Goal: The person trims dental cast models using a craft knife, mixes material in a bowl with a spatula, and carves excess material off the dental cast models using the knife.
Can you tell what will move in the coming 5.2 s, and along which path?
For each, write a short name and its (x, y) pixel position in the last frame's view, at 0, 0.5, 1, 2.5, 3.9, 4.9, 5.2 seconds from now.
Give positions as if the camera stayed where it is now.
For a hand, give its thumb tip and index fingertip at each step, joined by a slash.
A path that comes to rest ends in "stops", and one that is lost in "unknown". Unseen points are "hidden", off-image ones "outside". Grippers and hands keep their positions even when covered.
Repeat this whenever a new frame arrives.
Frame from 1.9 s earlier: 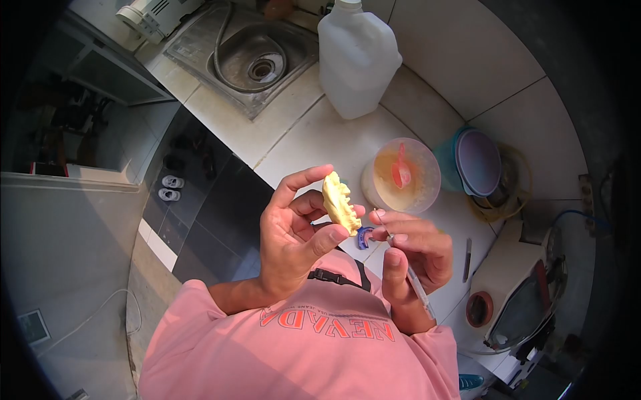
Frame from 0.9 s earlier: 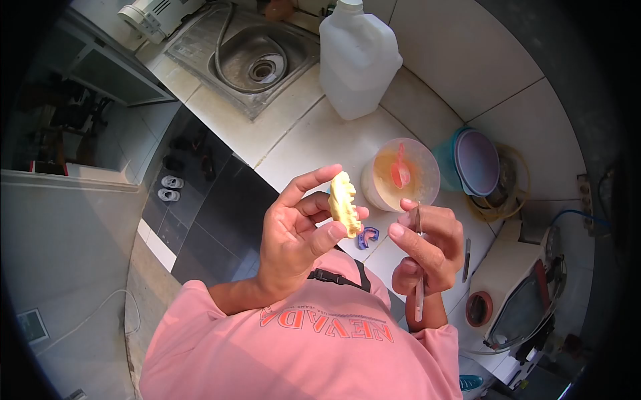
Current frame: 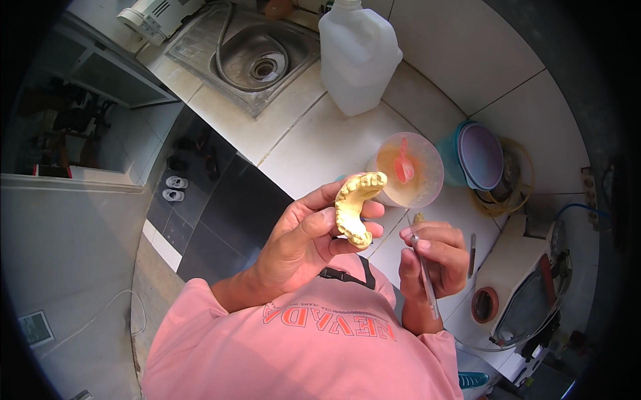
yellow dental cast: (349, 208) (350, 211) (352, 213) (354, 214) (357, 210) (361, 225) (360, 224)
metal craft knife: (423, 268) (422, 268) (422, 267) (421, 277) (411, 280) (412, 288) (411, 286)
left hand: (329, 209)/(360, 178) (334, 211)/(359, 177) (335, 208)/(359, 187) (328, 208)/(369, 200) (340, 233)/(350, 188) (339, 259)/(342, 215) unknown

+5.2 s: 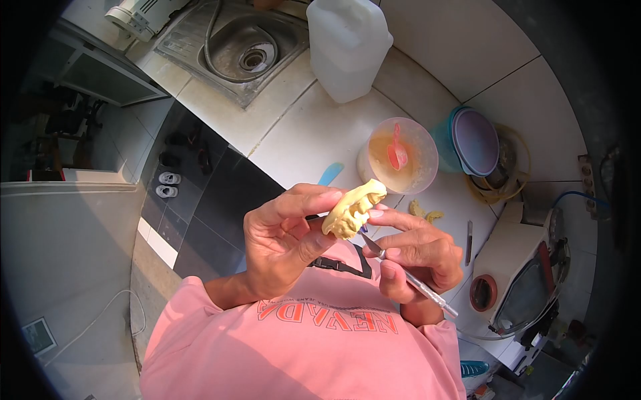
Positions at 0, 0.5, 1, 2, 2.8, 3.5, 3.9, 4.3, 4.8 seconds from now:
yellow dental cast: (350, 209) (349, 207) (347, 205) (315, 175) (320, 176) (310, 152) (318, 145) (333, 176) (330, 188)
metal craft knife: (408, 274) (409, 276) (398, 280) (345, 193) (344, 190) (360, 189) (379, 219) (385, 253) (380, 264)
right hand: (376, 258)/(389, 252) (377, 260)/(392, 254) (365, 258)/(378, 253) (337, 177)/(341, 177) (339, 177)/(344, 175) (345, 172)/(350, 166) (348, 199)/(361, 188) (354, 230)/(367, 224) (354, 240)/(362, 231)

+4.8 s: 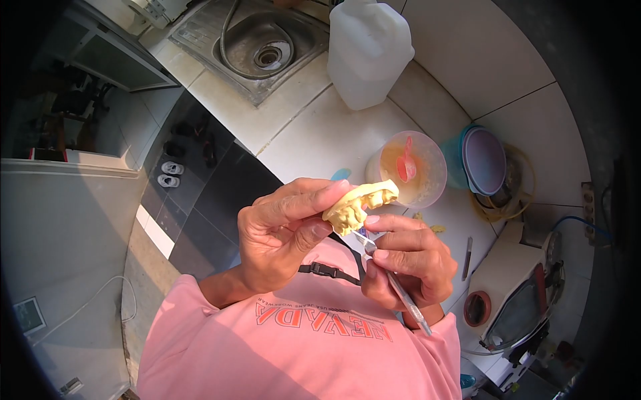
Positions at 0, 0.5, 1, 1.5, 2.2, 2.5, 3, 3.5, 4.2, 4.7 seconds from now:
yellow dental cast: (355, 205) (354, 209) (356, 209) (355, 209) (353, 208) (351, 205) (349, 200) (320, 188) (320, 188) (326, 197)
metal craft knife: (394, 281) (394, 286) (394, 285) (392, 286) (391, 286) (390, 283) (391, 277) (411, 261) (374, 260) (402, 246)
left hand: (326, 230)/(337, 187) (326, 228)/(339, 196) (330, 230)/(344, 199) (327, 236)/(333, 197) (327, 239)/(327, 196) (326, 238)/(326, 192) (327, 229)/(331, 189) (301, 200)/(318, 162) (305, 190)/(334, 182) (316, 212)/(328, 176)
right hand: (369, 256)/(381, 249) (365, 261)/(380, 258) (371, 253)/(380, 251) (364, 255)/(377, 255) (361, 257)/(377, 257) (363, 249)/(375, 251) (367, 246)/(356, 221) (381, 240)/(400, 237) (357, 240)/(370, 236) (357, 236)/(378, 207)

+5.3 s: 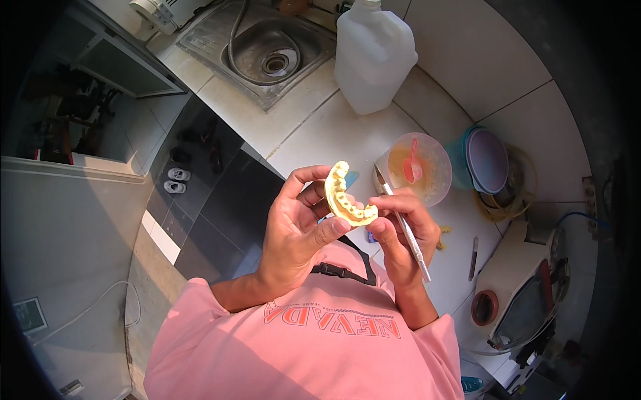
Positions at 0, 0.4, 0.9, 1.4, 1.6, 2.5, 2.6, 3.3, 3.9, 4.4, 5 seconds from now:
yellow dental cast: (340, 200) (343, 202) (346, 220) (351, 224) (350, 222) (318, 186) (327, 190) (338, 190) stops
metal craft knife: (404, 224) (403, 225) (413, 247) (419, 250) (416, 256) (357, 223) (364, 219) (367, 189) (368, 189) (360, 197) (359, 197)
left hand: (349, 221)/(332, 170) (352, 229)/(331, 172) (324, 224)/(331, 187) (323, 219)/(339, 196) (324, 221)/(337, 193) (310, 184)/(313, 179) (319, 188)/(323, 184) (332, 186)/(334, 185) stops
right hand: (366, 220)/(373, 202) (363, 227)/(372, 203) (359, 240)/(384, 218) (362, 248)/(388, 224) (362, 250)/(383, 238) (352, 214)/(353, 207) (358, 208)/(361, 203) (362, 179)/(367, 177) (363, 180)/(368, 177) (352, 187)/(358, 186) (352, 187)/(357, 185)

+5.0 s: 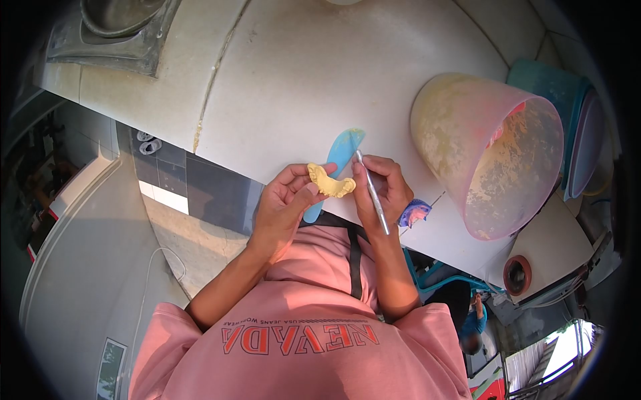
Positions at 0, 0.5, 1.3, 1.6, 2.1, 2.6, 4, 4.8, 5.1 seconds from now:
yellow dental cast: (330, 184) (330, 184) (331, 185) (325, 184) (322, 182) outside outside hidden hidden
metal craft knife: (371, 187) (369, 185) (367, 183) (367, 183) (378, 193) outside outside stops
left hand: (316, 186)/(320, 168) (314, 183)/(319, 167) (314, 183)/(319, 169) (311, 184)/(314, 165) (306, 186)/(309, 165) outside outside outside outside
right hand: (354, 165)/(365, 162) (353, 165)/(365, 159) (349, 164)/(361, 157) (349, 166)/(360, 157) (354, 177)/(364, 166) outside outside stops

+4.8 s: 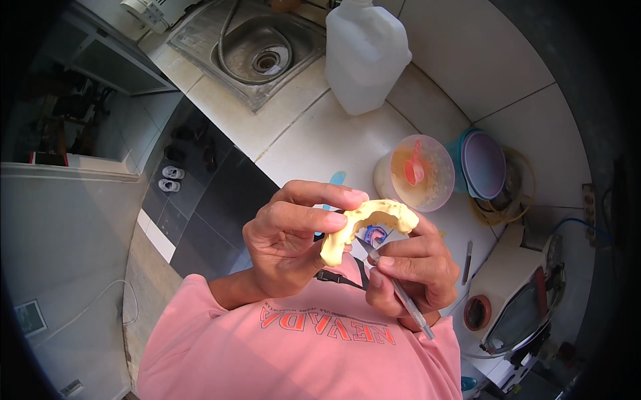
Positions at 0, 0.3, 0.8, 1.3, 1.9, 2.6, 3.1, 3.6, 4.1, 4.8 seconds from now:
yellow dental cast: (363, 215) (365, 216) (366, 214) (368, 214) (364, 217) (361, 218) (361, 223) (363, 225) (360, 227) (362, 237)
metal craft knife: (396, 286) (397, 287) (397, 287) (397, 287) (395, 290) (399, 296) (396, 298) (393, 303) (411, 293) (386, 291)
left hand: (347, 261)/(337, 227) (349, 262)/(339, 227) (350, 262)/(340, 227) (350, 261)/(340, 227) (345, 263)/(339, 229) (346, 260)/(336, 226) (349, 269)/(334, 236) (351, 271)/(335, 242) (345, 269)/(335, 237) (342, 270)/(335, 243)
right hand: (362, 266)/(381, 259) (362, 268)/(381, 262) (363, 266)/(385, 261) (361, 265)/(382, 260) (361, 268)/(379, 263) (370, 275)/(393, 265) (362, 274)/(386, 272) (359, 277)/(380, 275) (360, 284)/(375, 277) (356, 266)/(356, 259)

